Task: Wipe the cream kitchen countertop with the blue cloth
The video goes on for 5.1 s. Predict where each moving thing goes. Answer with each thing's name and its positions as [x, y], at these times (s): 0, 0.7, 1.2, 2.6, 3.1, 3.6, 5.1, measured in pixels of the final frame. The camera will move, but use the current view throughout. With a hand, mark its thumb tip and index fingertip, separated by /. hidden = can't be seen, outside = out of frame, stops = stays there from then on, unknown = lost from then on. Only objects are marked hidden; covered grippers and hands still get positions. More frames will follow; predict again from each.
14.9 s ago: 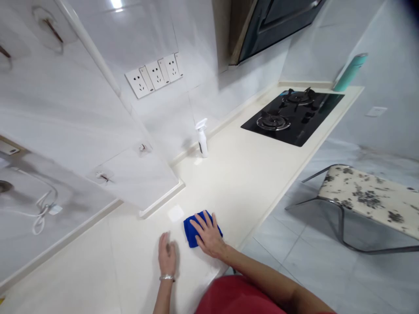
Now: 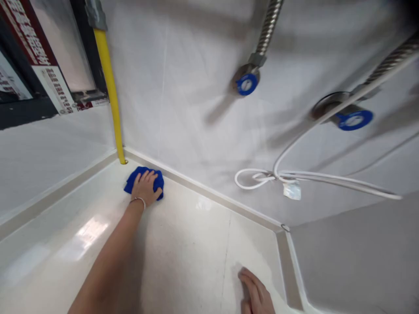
blue cleaning cloth: [145, 182] [213, 254] outside [219, 238] [217, 213] [263, 232] outside
left hand: [159, 187]/[156, 175] [224, 272]/[229, 246] outside/[66, 291] [236, 247]/[229, 225] [232, 216]/[221, 199] [279, 245]/[275, 227] outside/[120, 281]

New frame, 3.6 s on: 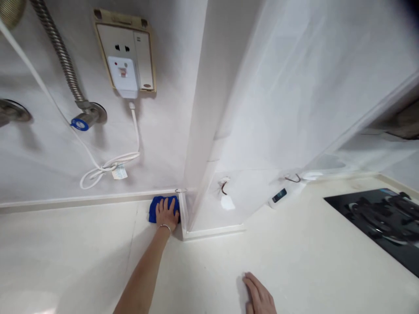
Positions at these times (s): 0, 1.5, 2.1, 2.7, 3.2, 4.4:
blue cleaning cloth: [164, 208] outside [44, 303] [162, 294] outside outside
left hand: [176, 211]/[173, 199] outside [74, 282]/[51, 274] [185, 309]/[177, 274] outside outside/[116, 293]

